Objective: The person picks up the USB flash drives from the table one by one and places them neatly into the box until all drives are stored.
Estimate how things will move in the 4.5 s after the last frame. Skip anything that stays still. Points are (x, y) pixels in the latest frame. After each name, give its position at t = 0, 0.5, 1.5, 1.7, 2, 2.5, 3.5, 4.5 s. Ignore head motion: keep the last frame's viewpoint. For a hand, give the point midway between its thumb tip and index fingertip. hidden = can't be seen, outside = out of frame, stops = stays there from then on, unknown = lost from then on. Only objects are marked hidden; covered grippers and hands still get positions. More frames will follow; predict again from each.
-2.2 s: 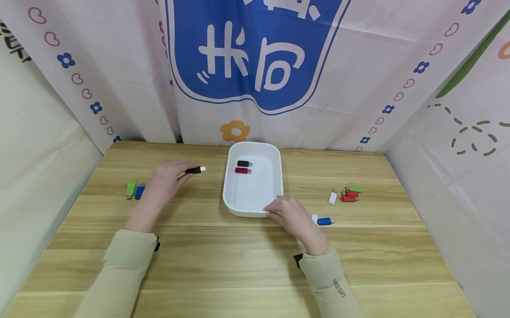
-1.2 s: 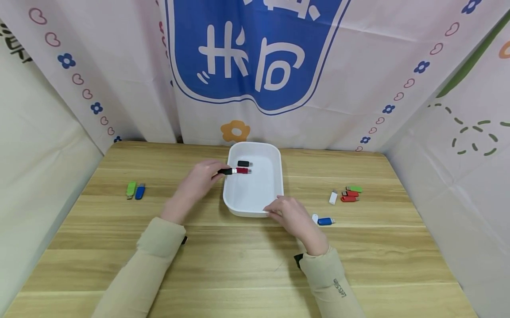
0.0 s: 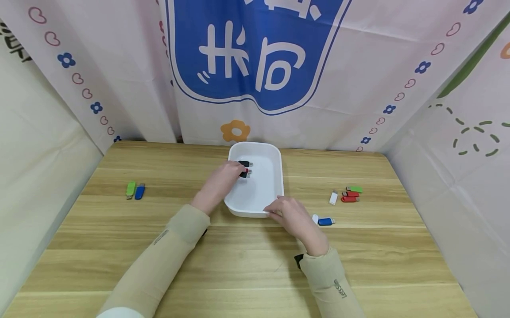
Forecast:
left hand: (235, 173) (236, 175) (238, 174) (238, 175) (237, 175) (238, 175) (240, 168) (212, 168)

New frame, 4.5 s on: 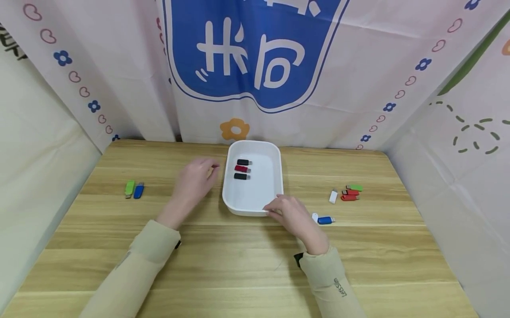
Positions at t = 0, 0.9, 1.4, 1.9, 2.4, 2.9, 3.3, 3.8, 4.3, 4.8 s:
blue USB flash drive: (139, 191) (139, 191) (139, 191) (140, 188) (143, 190) (148, 188) (151, 182) (161, 172) (175, 169) (189, 168)
left hand: (211, 167) (159, 174) (135, 184) (130, 192) (133, 193) (139, 190) (146, 182) (156, 172) (169, 170) (182, 168)

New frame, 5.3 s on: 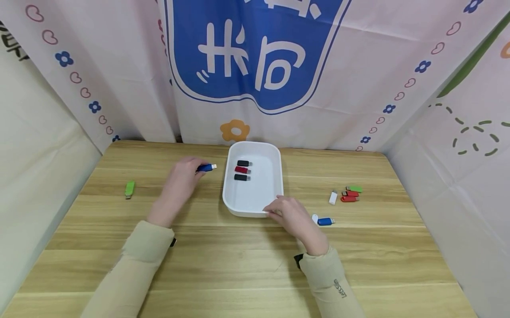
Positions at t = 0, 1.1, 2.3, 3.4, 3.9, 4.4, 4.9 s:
blue USB flash drive: (206, 168) (238, 175) (242, 184) stops
left hand: (200, 168) (229, 176) (233, 179) (233, 181) (233, 182) (233, 182) (236, 175)

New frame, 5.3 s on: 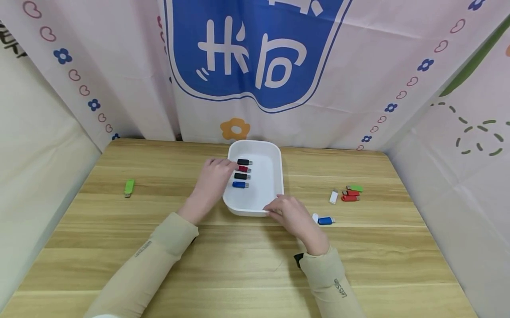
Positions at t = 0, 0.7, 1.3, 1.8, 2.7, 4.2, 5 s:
green USB flash drive: (129, 187) (129, 187) (129, 187) (129, 187) (130, 189) (163, 177) (212, 176)
left hand: (226, 169) (186, 167) (145, 174) (133, 177) (130, 186) (157, 177) (202, 177)

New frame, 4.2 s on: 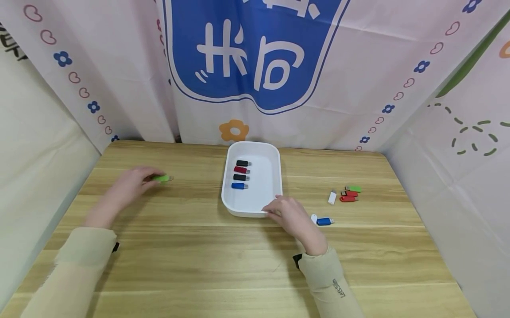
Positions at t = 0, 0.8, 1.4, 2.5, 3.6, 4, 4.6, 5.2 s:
green USB flash drive: (163, 178) (210, 177) (227, 182) (240, 186) (241, 191) stops
left hand: (156, 178) (201, 178) (219, 183) (232, 188) stops

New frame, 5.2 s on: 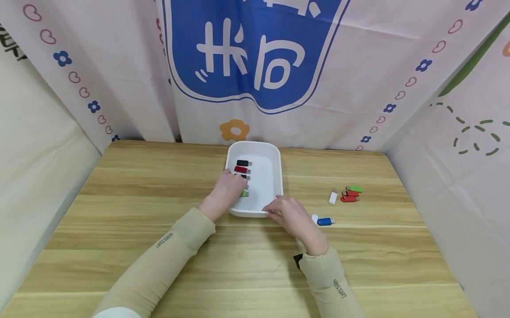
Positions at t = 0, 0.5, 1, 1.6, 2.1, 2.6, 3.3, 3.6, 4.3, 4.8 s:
blue USB flash drive: (325, 222) (325, 222) (325, 222) (325, 222) (325, 222) (325, 222) (325, 222) (325, 222) (324, 220) (323, 210)
left hand: (232, 189) (233, 189) (235, 186) (232, 177) (224, 177) stops
right hand: (258, 213) (258, 213) (258, 213) (258, 213) (258, 213) (284, 197) (317, 214) (320, 219) (319, 221) (318, 212)

